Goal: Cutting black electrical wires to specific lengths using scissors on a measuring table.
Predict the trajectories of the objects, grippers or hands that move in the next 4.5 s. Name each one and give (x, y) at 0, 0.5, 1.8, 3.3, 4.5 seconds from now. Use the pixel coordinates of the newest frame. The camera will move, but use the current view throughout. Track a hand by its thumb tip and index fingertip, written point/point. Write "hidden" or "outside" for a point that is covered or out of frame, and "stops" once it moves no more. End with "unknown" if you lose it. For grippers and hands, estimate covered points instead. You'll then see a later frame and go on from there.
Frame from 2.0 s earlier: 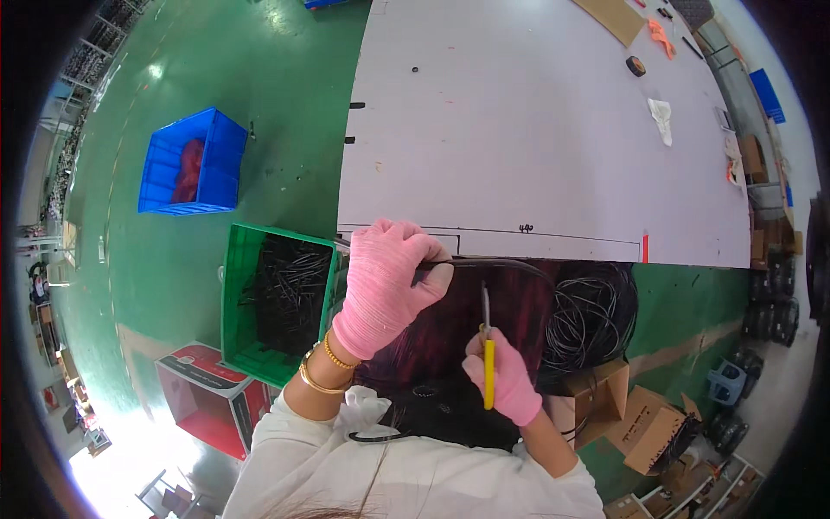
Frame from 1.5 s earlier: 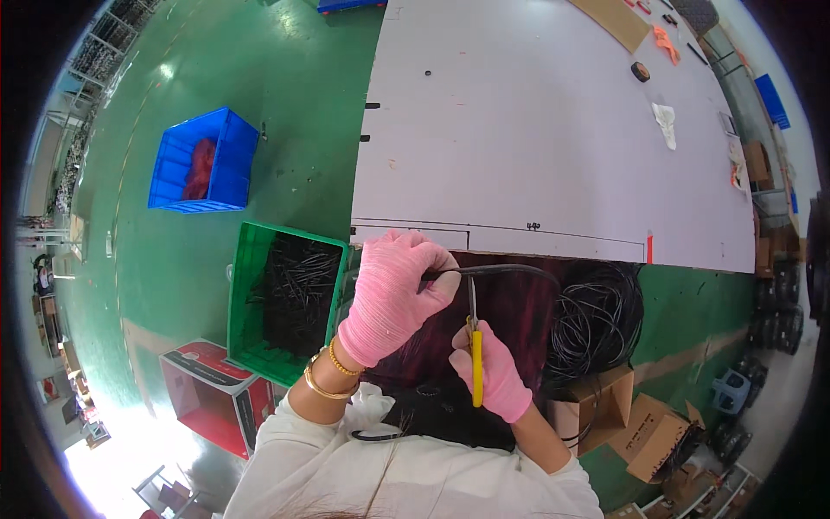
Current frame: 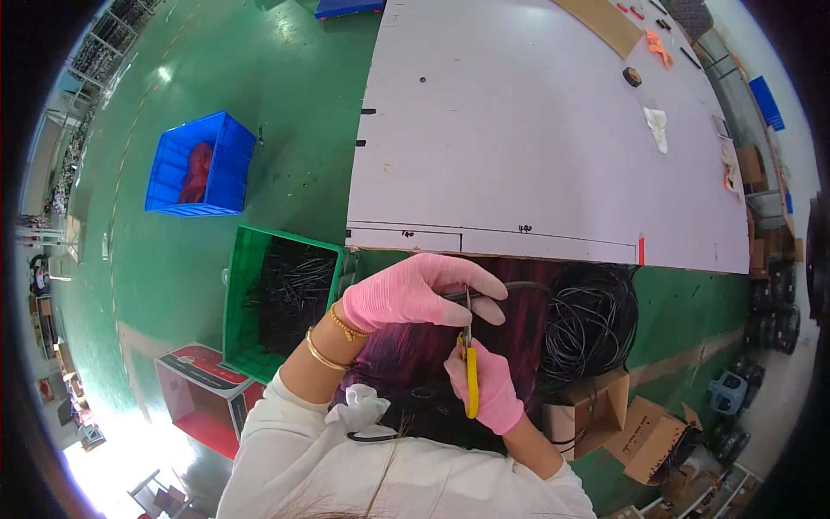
yellow-handled scissors: (469, 350) (535, 355) (459, 241) (488, 237) (472, 233)
long black wire: (521, 285) (508, 289) (447, 243) (454, 245) (463, 253)
left hand: (464, 319)/(499, 293) (445, 327)/(478, 292) (436, 270)/(437, 250) (420, 256)/(430, 240) (448, 255)/(453, 243)
right hand: (454, 353)/(451, 360) (509, 342)/(515, 337) (450, 258)/(466, 246) (479, 249)/(509, 242) (482, 246)/(501, 239)

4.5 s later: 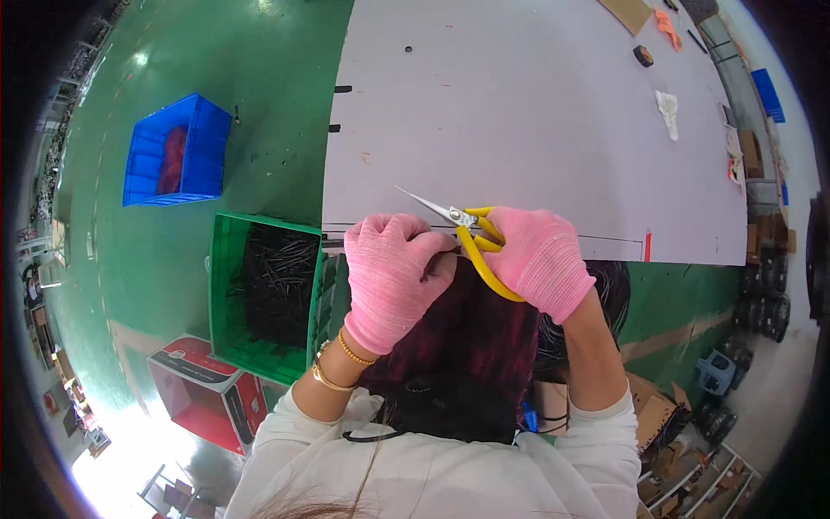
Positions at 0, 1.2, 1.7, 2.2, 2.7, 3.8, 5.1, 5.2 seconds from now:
yellow-handled scissors: (467, 227) (459, 325) (460, 328) (463, 342) (528, 318) (421, 232) (490, 229) (485, 226)
long black wire: (456, 252) (498, 267) (498, 274) (511, 295) (480, 290) hidden (445, 246) (447, 247)
left hand: (440, 254)/(445, 242) (440, 268)/(439, 261) (448, 283)/(460, 252) (462, 310)/(485, 283) (381, 318)/(388, 279) (417, 274)/(410, 261) (407, 256)/(415, 246) (407, 256)/(414, 246)
right hand: (478, 243)/(498, 233) (453, 317)/(446, 335) (441, 335)/(437, 342) (446, 350)/(445, 353) (495, 307)/(506, 299) (421, 256)/(438, 241) (479, 244)/(509, 232) (480, 243)/(509, 233)

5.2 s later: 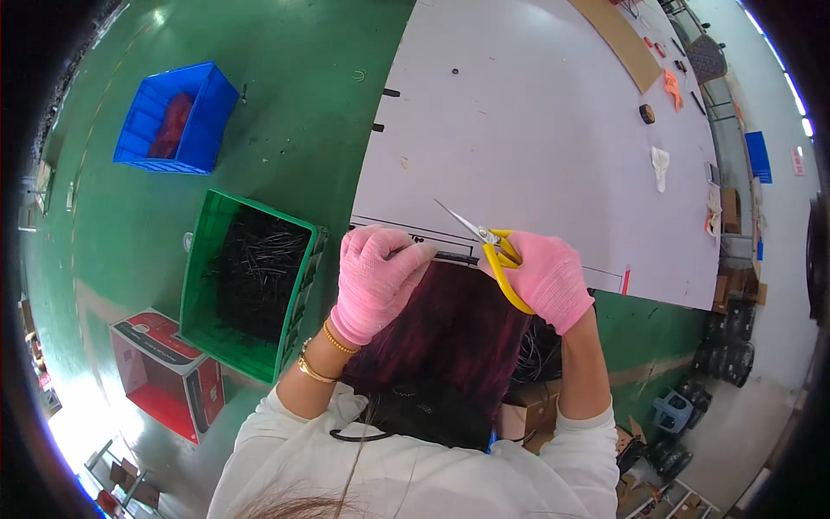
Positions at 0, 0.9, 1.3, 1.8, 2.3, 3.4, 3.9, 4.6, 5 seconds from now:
yellow-handled scissors: (492, 244) (476, 243) (491, 262) (456, 346) (449, 340) (452, 350) (488, 375) (461, 273) (444, 246)
long black wire: (456, 257) (460, 259) (467, 262) (492, 280) (494, 288) (511, 302) (506, 311) (412, 257) hidden
left hand: (418, 260)/(430, 251) (446, 264)/(450, 252) (446, 262)/(448, 252) (443, 274)/(448, 268) (444, 285)/(449, 278) (459, 323)/(490, 305) (461, 332)/(490, 313) (359, 303)/(363, 287) (430, 279)/(430, 268)
right hand: (486, 258)/(510, 253) (486, 259)/(498, 252) (483, 272)/(505, 266) (443, 347)/(436, 353) (436, 337)/(427, 352) (424, 359)/(431, 362) (449, 366)/(460, 365) (452, 287)/(471, 274) (442, 264)/(457, 252)

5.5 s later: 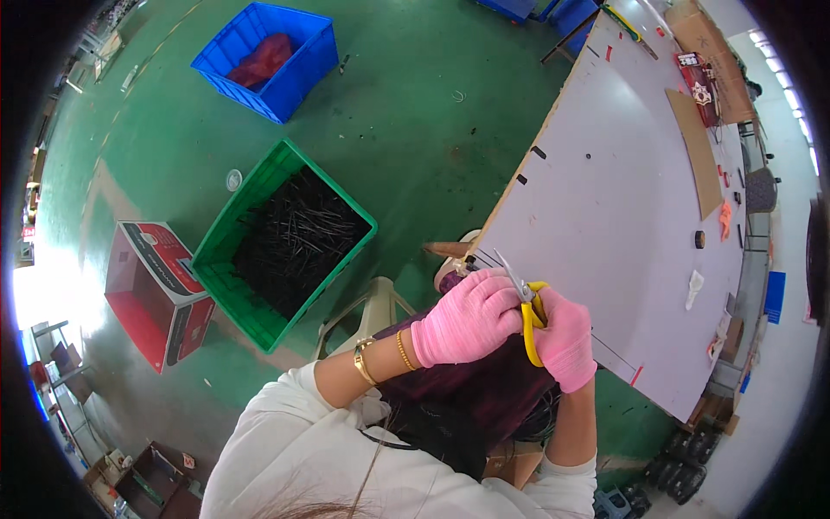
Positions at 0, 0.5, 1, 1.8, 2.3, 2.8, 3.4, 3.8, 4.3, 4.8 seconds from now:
yellow-handled scissors: (528, 301) (524, 300) (563, 319) (541, 303) (541, 302) (570, 321) (487, 380) (486, 376) (484, 383) (481, 390)
long black wire: hidden hidden (534, 319) (532, 318) (530, 315) (537, 321) (549, 350) (550, 351) (553, 357) (561, 368)
left hand: (504, 324)/(514, 314) (501, 324)/(513, 316) (509, 311)/(524, 308) (520, 317)/(533, 310) (520, 315)/(530, 307) (515, 310)/(526, 306) (513, 331)/(526, 329) (514, 333)/(527, 333) (522, 356)/(540, 341) (525, 373)/(539, 363)
right hand: (518, 313)/(532, 303) (516, 312)/(532, 304) (551, 329)/(565, 333) (548, 321)/(558, 320) (550, 324)/(558, 321) (562, 335)/(566, 336) (479, 381)/(461, 391) (479, 375)/(463, 382) (474, 383)/(460, 385) (458, 392)/(458, 398)

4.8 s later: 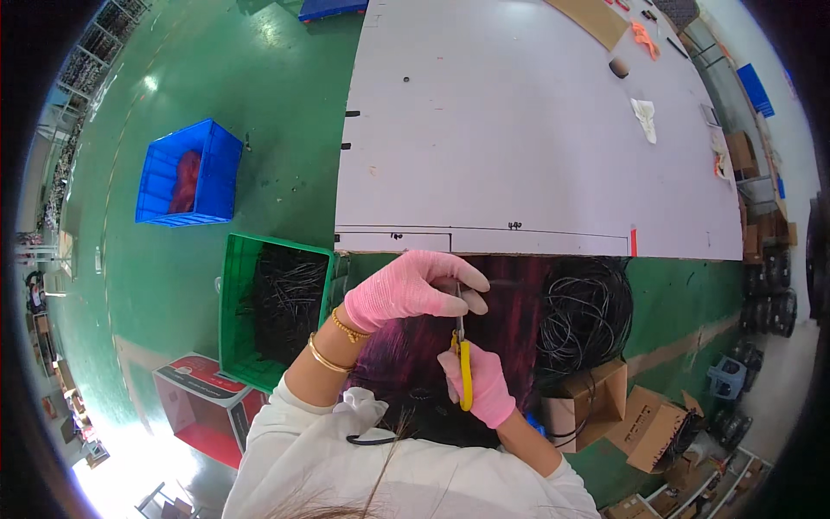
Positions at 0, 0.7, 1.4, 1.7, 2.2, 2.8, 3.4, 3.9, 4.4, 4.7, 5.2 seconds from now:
yellow-handled scissors: (462, 345) (508, 323) (414, 234) (420, 237) (420, 231) (474, 232) (473, 233) (459, 233) (456, 231) (467, 241) (470, 339)
long black wire: (503, 284) (469, 307) hidden hidden hidden (440, 247) (444, 250) (455, 251) (452, 250) (454, 249) (490, 264)
left hand: (460, 309)/(478, 291) (353, 307)/(357, 285) (416, 275)/(417, 259) (421, 279)/(421, 264) (421, 272)/(417, 262) (417, 262)/(411, 249) (407, 258)/(411, 250) (439, 257)/(440, 243) (435, 255)/(438, 243) (437, 252)/(436, 243) (436, 264)/(440, 257)
right hand: (435, 358)/(445, 363) (481, 320)/(493, 309) (418, 252)/(422, 228) (425, 258)/(425, 233) (428, 247)/(432, 228) (463, 251)/(479, 239) (478, 247)/(500, 238) (474, 245)/(495, 239) (468, 244)/(491, 241) (479, 252)/(493, 241) (450, 351)/(456, 350)

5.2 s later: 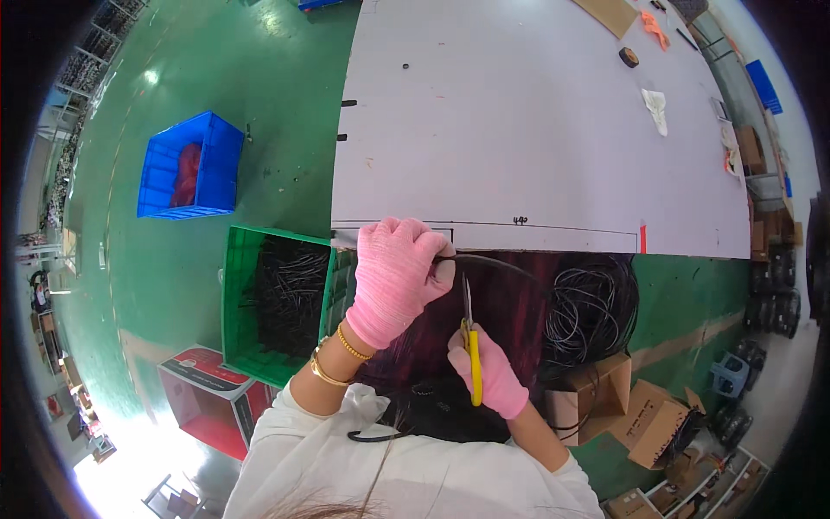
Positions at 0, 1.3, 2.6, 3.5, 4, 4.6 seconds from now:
yellow-handled scissors: (472, 336) (461, 333) (473, 272) (458, 244) (451, 244) (487, 231)
long black wire: (493, 261) (496, 274) (407, 248) hidden hidden (450, 246)
left hand: (437, 260)/(440, 252) (444, 280)/(457, 254) (324, 284)/(318, 266) (434, 260)/(436, 247) (427, 260)/(433, 246) (408, 255)/(417, 247)
right hand: (451, 348)/(457, 347) (437, 342)/(442, 352) (457, 275)/(463, 262) (456, 255)/(465, 242) (450, 255)/(459, 241) (477, 246)/(496, 229)

